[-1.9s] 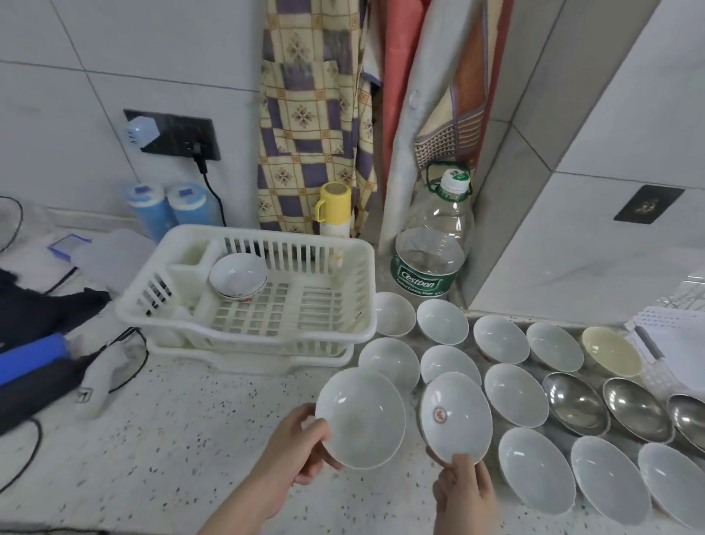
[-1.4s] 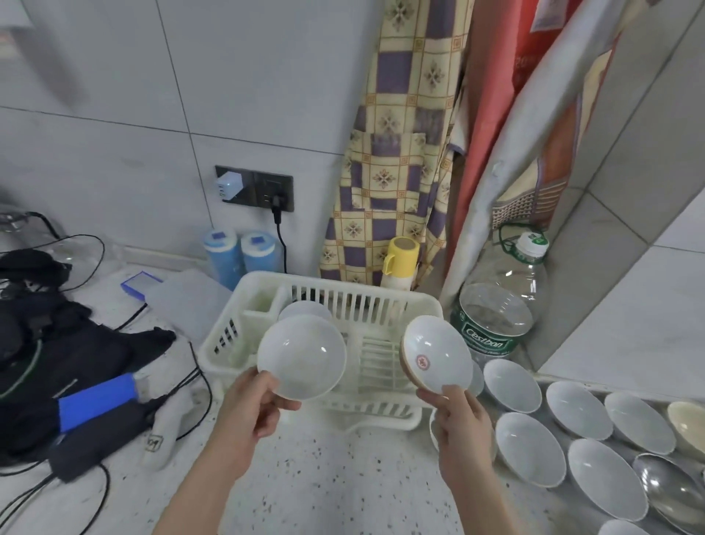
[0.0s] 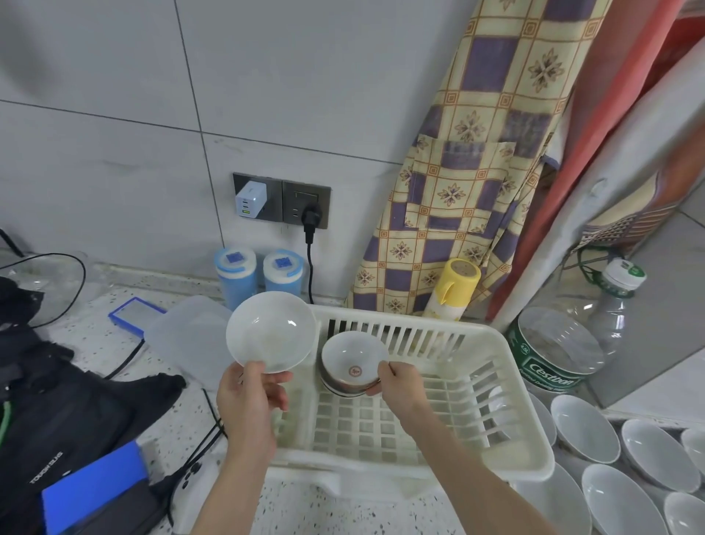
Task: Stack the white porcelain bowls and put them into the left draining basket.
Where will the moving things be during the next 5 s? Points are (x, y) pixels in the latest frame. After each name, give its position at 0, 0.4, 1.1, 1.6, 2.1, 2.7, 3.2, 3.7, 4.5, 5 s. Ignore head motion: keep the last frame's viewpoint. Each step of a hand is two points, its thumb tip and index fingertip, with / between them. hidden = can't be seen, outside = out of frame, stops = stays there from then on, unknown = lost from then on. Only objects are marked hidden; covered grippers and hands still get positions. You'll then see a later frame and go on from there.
white porcelain bowl: (271, 332) (267, 331) (315, 342) (356, 354) (352, 357) stops
white porcelain bowl: (560, 501) (560, 501) (560, 501) (560, 501) (560, 501) (560, 501) (560, 501) (560, 501) (543, 497) (548, 529)
white porcelain bowl: (622, 502) (622, 502) (622, 502) (622, 502) (622, 502) (622, 502) (622, 502) (622, 502) (622, 510) (641, 528)
left hand: (261, 363)/(268, 355) (260, 363)/(267, 356) (292, 364)/(300, 361) (331, 352)/(321, 339) (341, 375)/(332, 348) (341, 379)/(325, 350) (317, 351)/(314, 343) (525, 530)/outside (543, 531)/(542, 527) outside
right hand: (387, 366)/(375, 387) (384, 368)/(372, 386) (384, 350)/(377, 352) (392, 366)/(380, 371) (389, 365)/(377, 369) (385, 360)/(381, 354) (421, 386)/(414, 371) (613, 504)/(599, 496) outside outside

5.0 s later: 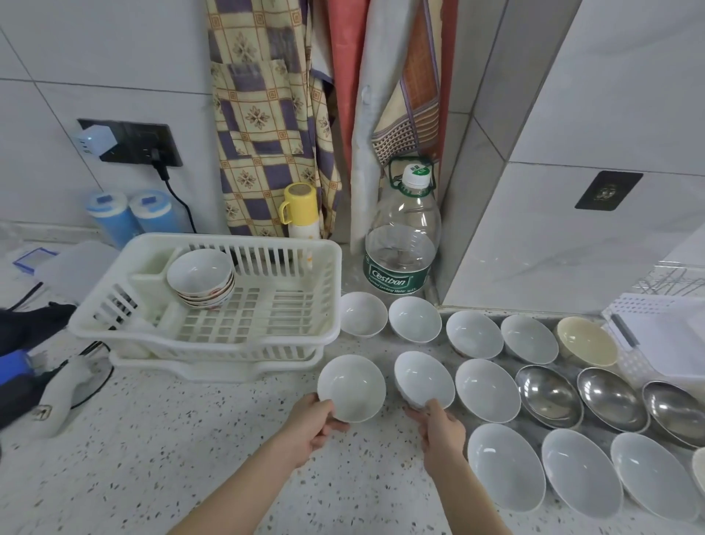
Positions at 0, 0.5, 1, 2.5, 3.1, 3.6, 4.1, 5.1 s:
white porcelain bowl: (351, 388) (286, 385) (197, 318) (229, 268) (265, 278) stops
white porcelain bowl: (424, 381) (390, 304) (289, 267) (273, 293) hidden hidden hidden hidden
left hand: (326, 417)/(334, 401) (243, 407)/(264, 384) (155, 333)/(171, 321) (201, 284)/(212, 280) (239, 287)/(246, 291) (245, 295)/(246, 303) (247, 301)/(250, 304) (247, 293)/(251, 291)
right hand: (426, 409)/(419, 408) (391, 339)/(384, 348) (294, 282)/(297, 283) (287, 279)/(290, 293) (290, 285)/(284, 287) (290, 288)/(285, 296) (282, 284)/(282, 285) (276, 284)/(276, 287)

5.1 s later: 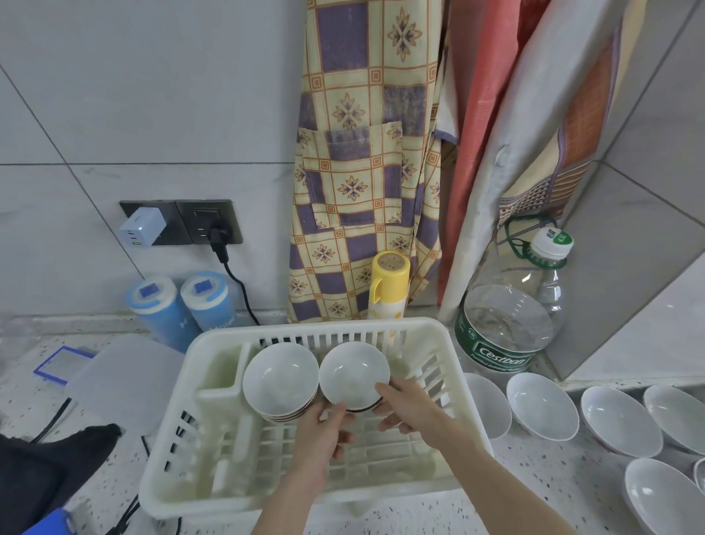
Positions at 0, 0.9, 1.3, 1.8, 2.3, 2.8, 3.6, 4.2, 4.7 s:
white porcelain bowl: (486, 405) (486, 405) (486, 405) (477, 406) (505, 459) outside (225, 411) (255, 356) (259, 360)
white porcelain bowl: (542, 406) (542, 406) (542, 406) (539, 405) (587, 418) (602, 370) (377, 366) (362, 364) (357, 374)
left hand: (345, 401)/(347, 396) (545, 499)/(558, 503) (503, 437)/(502, 448) (481, 435)/(478, 427) (495, 492)/(494, 475) outside (205, 452)/(222, 446) (243, 396)/(261, 388) (246, 399)/(263, 387)
right hand: (377, 384)/(372, 384) (584, 465)/(575, 465) (572, 447)/(566, 446) (556, 441)/(546, 435) (611, 465)/(598, 454) (649, 427)/(619, 423) (404, 386)/(389, 398) (383, 383)/(380, 369) (382, 385)/(381, 372)

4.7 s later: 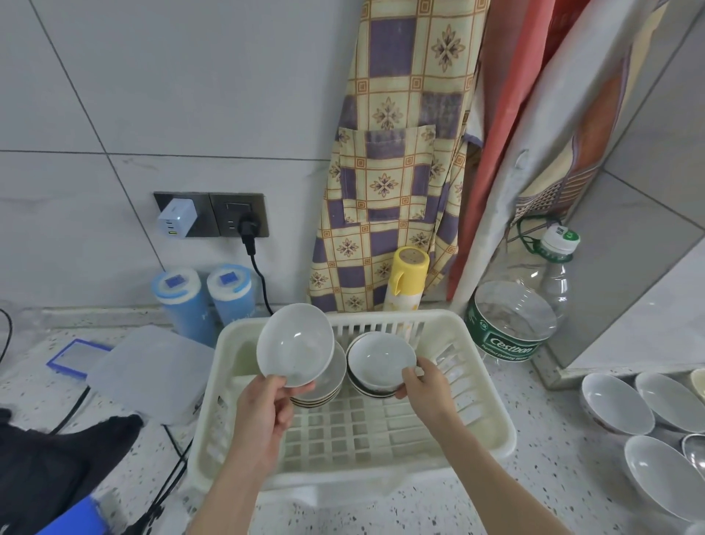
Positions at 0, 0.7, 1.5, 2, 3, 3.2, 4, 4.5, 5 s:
white porcelain bowl: (295, 345) (305, 347) (388, 352) (384, 356) stops
left hand: (283, 383)/(298, 372) (289, 382)/(300, 373) (368, 358)/(357, 352) (368, 382)/(367, 393) (366, 378)/(370, 386) (371, 385)/(371, 392) (556, 525)/(558, 534) outside outside
right hand: (407, 371)/(404, 359) (406, 370)/(406, 356) (418, 367)/(409, 352) (413, 367)/(409, 353) (406, 363)/(399, 371) (410, 360)/(403, 370) (616, 466)/(599, 447) outside outside

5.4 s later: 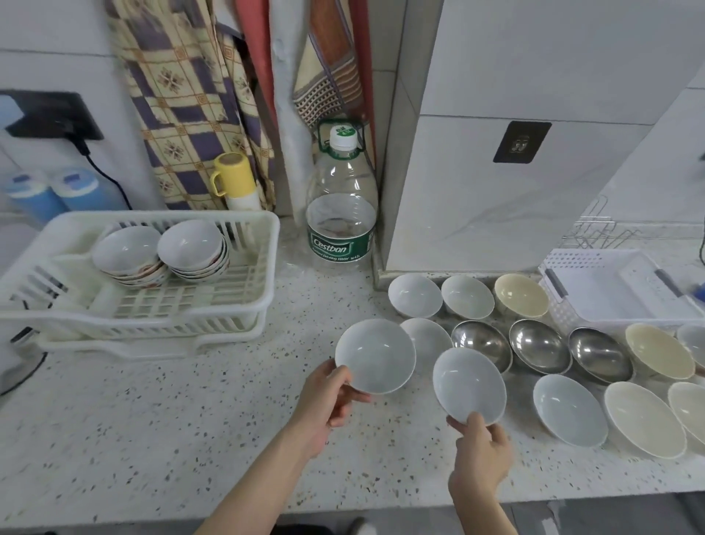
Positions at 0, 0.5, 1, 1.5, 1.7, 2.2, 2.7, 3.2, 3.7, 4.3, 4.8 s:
white bowl with red pattern: (376, 356) (172, 285) (18, 257) (68, 237) (78, 240) (86, 245) (103, 255) (123, 276) (142, 292) (146, 297) (152, 299)
white bowl with floral print: (469, 386) (287, 280) (139, 270) (137, 289) (139, 295) (152, 299) (167, 304) (132, 306) hidden hidden hidden
left hand: (348, 382)/(358, 363) (137, 315)/(154, 302) outside/(2, 272) (33, 258)/(50, 251) (44, 260)/(57, 252) (57, 264)/(62, 254) (69, 274)/(79, 259) (87, 281)/(103, 284) (113, 278)/(119, 294) (127, 301)/(126, 310) (128, 308)/(128, 312)
right hand: (472, 423)/(468, 417) (300, 311)/(301, 301) (160, 275)/(167, 267) (167, 286)/(164, 299) (168, 287)/(165, 299) (177, 302)/(178, 306) (187, 302)/(202, 299) (149, 270)/(143, 290) (176, 283)/(173, 292) (179, 293)/(178, 299) (184, 307)/(193, 313)

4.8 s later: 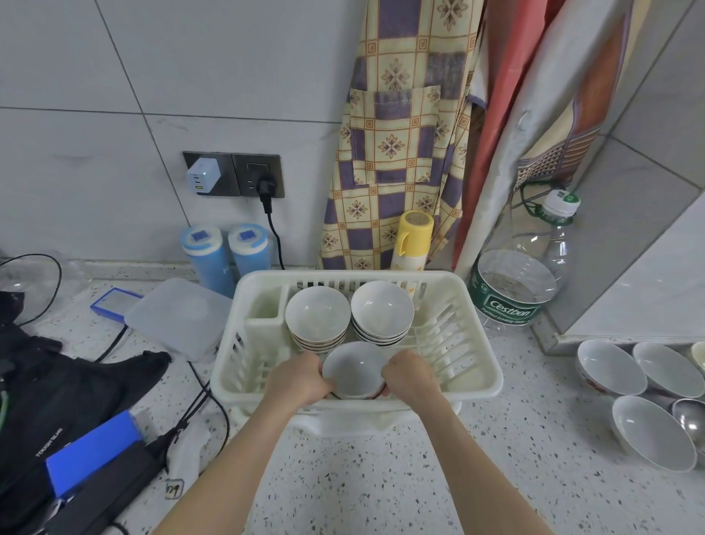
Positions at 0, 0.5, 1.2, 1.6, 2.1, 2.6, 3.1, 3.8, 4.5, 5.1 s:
white porcelain bowl: (653, 434) (653, 434) (653, 434) (653, 434) (650, 431) (576, 417) (565, 409) (341, 341) (275, 328) (288, 318)
white bowl with red flowers: (611, 367) (611, 367) (611, 367) (611, 367) (611, 367) (611, 367) (614, 371) (471, 346) (356, 369) (352, 368)
left hand: (334, 382)/(328, 384) (340, 380)/(327, 376) (372, 371)/(381, 362) (591, 443)/(590, 443) (644, 455)/(641, 450) (570, 443)/(565, 437) (553, 440)/(551, 425) (328, 378)/(334, 374) (260, 364)/(268, 361) (270, 346)/(276, 342)
right hand: (393, 382)/(391, 386) (385, 374)/(390, 382) (472, 382)/(459, 378) (670, 429)/(664, 429) outside (642, 402)/(631, 418) (632, 399)/(616, 393) (505, 360)/(492, 366) (387, 363)/(387, 379) (382, 352)/(378, 369)

